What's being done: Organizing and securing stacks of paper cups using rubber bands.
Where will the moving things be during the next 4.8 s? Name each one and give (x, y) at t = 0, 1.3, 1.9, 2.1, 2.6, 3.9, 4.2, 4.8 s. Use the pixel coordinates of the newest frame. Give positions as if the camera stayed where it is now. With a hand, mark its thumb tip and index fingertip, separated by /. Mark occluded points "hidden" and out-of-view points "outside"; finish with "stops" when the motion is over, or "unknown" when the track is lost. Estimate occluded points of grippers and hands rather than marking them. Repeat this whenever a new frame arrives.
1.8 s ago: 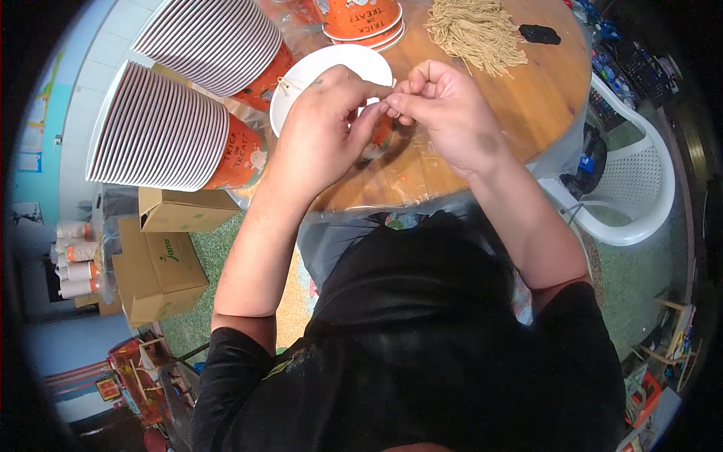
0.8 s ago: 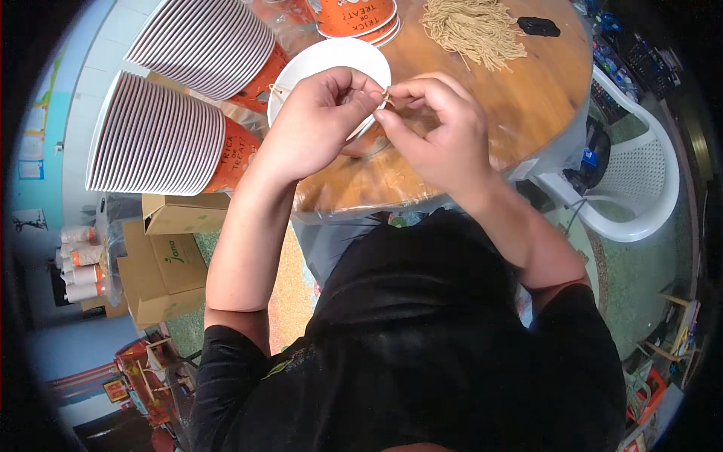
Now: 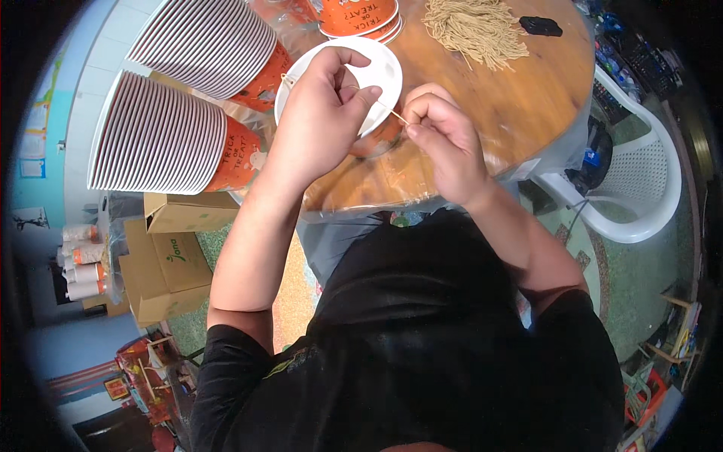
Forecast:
orange Halloween paper bucket: (343, 90) (348, 94) (353, 93) (353, 93) (344, 92) (357, 98) (382, 79) outside
tan string: (393, 112) (400, 67) (410, 85) (413, 94) (405, 97) (399, 124) (370, 97) hidden
left hand: (377, 91)/(363, 68) (390, 75)/(397, 59) (403, 101)/(406, 65) (408, 102)/(408, 71) (403, 89)/(413, 85) (390, 166)/(372, 130) (361, 140)/(327, 120) (370, 132)/(342, 112)
right hand: (408, 127)/(410, 129) (392, 90)/(386, 90) (424, 83)/(411, 85) (421, 98)/(416, 93) (415, 107)/(415, 100) (438, 116)/(443, 105) (451, 158)/(498, 66) outside

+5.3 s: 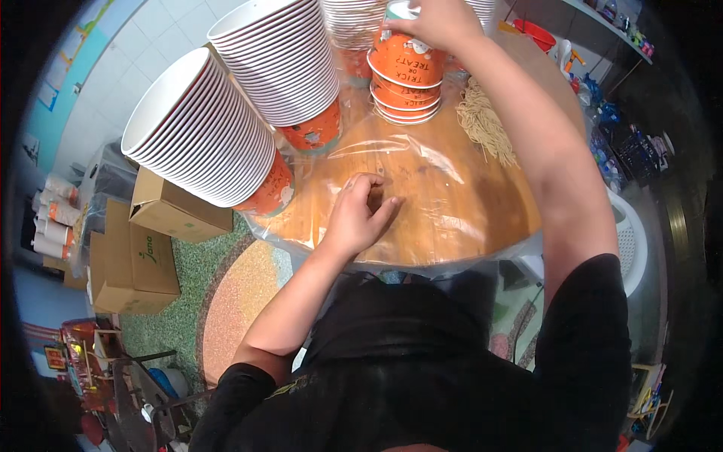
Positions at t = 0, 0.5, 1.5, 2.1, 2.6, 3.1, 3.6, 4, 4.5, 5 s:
orange Halloween paper bucket: (407, 50) (406, 70) (407, 87) stops
orange Halloween paper bucket: (262, 20) (262, 20) (257, 14) outside (396, 171) (387, 168) stops
tan string: hidden hidden hidden hidden hidden (483, 146) (455, 184) (439, 204) (427, 209) (443, 220)
left hand: (398, 199)/(383, 182) (404, 201)/(391, 184) (399, 200)/(389, 184) (399, 201)/(389, 187) (402, 227)/(394, 215) (386, 216)/(386, 204) (405, 265)/(403, 257) (418, 261)/(419, 245) (400, 259)/(391, 254) (400, 247)/(388, 248)
right hand: (394, 26)/(413, 6) (407, 71)/(409, 44) outside outside (423, 221)/(428, 205) (488, 151)/(493, 147) (452, 219)/(453, 207) (424, 242)/(433, 232) (406, 266)/(427, 242) (405, 255)/(413, 253)

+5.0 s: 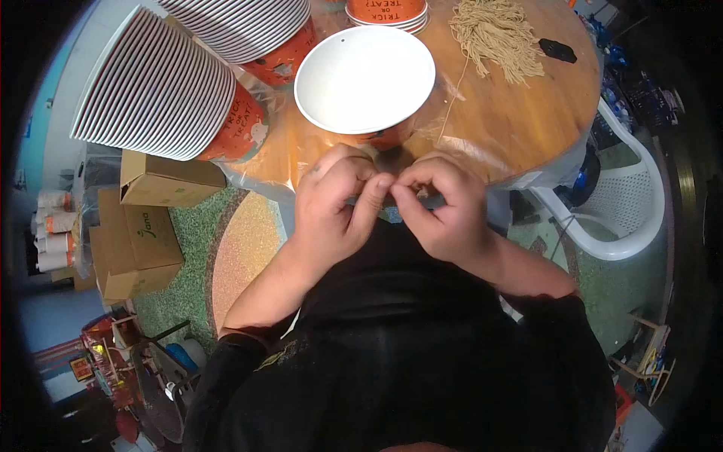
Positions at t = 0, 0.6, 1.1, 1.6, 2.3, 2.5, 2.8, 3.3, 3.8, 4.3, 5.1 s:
orange Halloween paper bucket: (365, 85) (360, 86) (360, 85) (360, 84) (373, 80) (373, 80) (373, 80) (373, 80) (378, 85) (383, 85) (388, 82)
tan string: (441, 138) (445, 120) (444, 120) (443, 120) (448, 116) (451, 113) (457, 103) (408, 125) (417, 109) (429, 121) (420, 110)
left hand: (388, 175)/(373, 177) (379, 141)/(390, 114) (381, 121)/(394, 116) (377, 121)/(380, 119) (380, 93)/(372, 82) (392, 112)/(379, 116) (400, 122)/(394, 115) (389, 111)/(394, 101) (405, 117)/(406, 105) (403, 112)/(395, 112) (409, 115)/(404, 99)
right hand: (396, 185)/(406, 182) (401, 143)/(409, 141) (398, 140)/(405, 140) (393, 135)/(399, 136) (391, 136)/(393, 129) (395, 133)/(400, 127) (400, 132)/(413, 117) (420, 131)/(421, 119) (431, 86)/(428, 74) (443, 100)/(459, 90) (417, 119)/(414, 120)

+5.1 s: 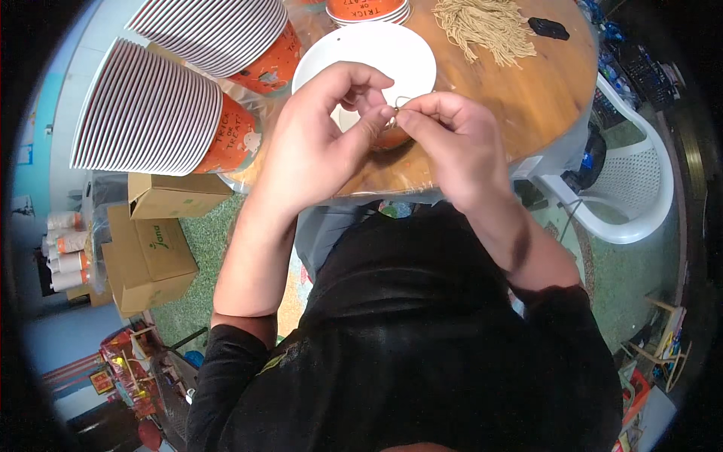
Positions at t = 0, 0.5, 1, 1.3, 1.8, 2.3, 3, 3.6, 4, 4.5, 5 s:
orange Halloween paper bucket: (365, 81) (365, 81) (357, 79) (360, 82) (359, 81) (361, 81) (360, 79) (350, 81) (353, 80) (358, 80) (362, 79)
tan string: (401, 104) (400, 109) (400, 110) (399, 126) (394, 124) (397, 111) (400, 99) (397, 97) (394, 93) (394, 97) (396, 105)
left hand: (390, 110)/(384, 95) (387, 122)/(386, 116) (374, 141)/(377, 132) (374, 153)/(384, 139) (401, 95)/(388, 87) (399, 96)/(388, 90) (386, 97)/(395, 80) (393, 102)/(392, 98) (392, 91)/(392, 91) (382, 96)/(383, 90) (390, 92)/(387, 70)
right hand: (399, 113)/(398, 115) (404, 114)/(399, 108) (419, 90)/(412, 86) (417, 75)/(412, 71) (422, 116)/(422, 106) (401, 134)/(402, 127) (404, 110)/(402, 115) (405, 105)/(408, 105) (399, 99)/(390, 78) (404, 96)/(397, 94) (406, 101)/(398, 99)

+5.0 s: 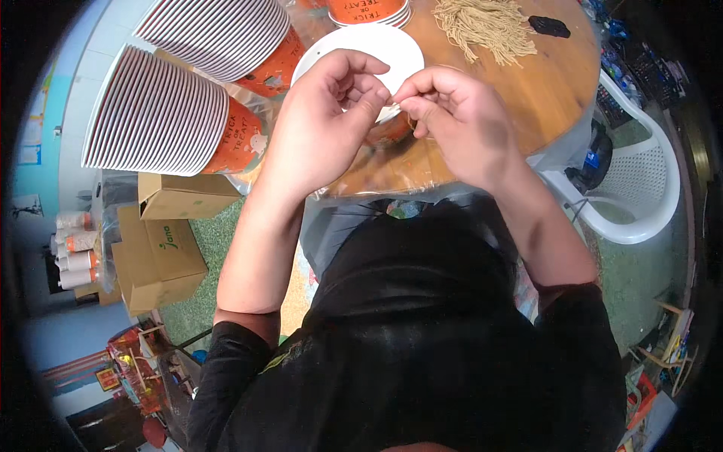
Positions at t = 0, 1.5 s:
tan string: (393, 106) (415, 140)
left hand: (387, 93)/(384, 72) (394, 94)/(382, 88)
right hand: (403, 102)/(396, 100) (444, 175)/(458, 182)

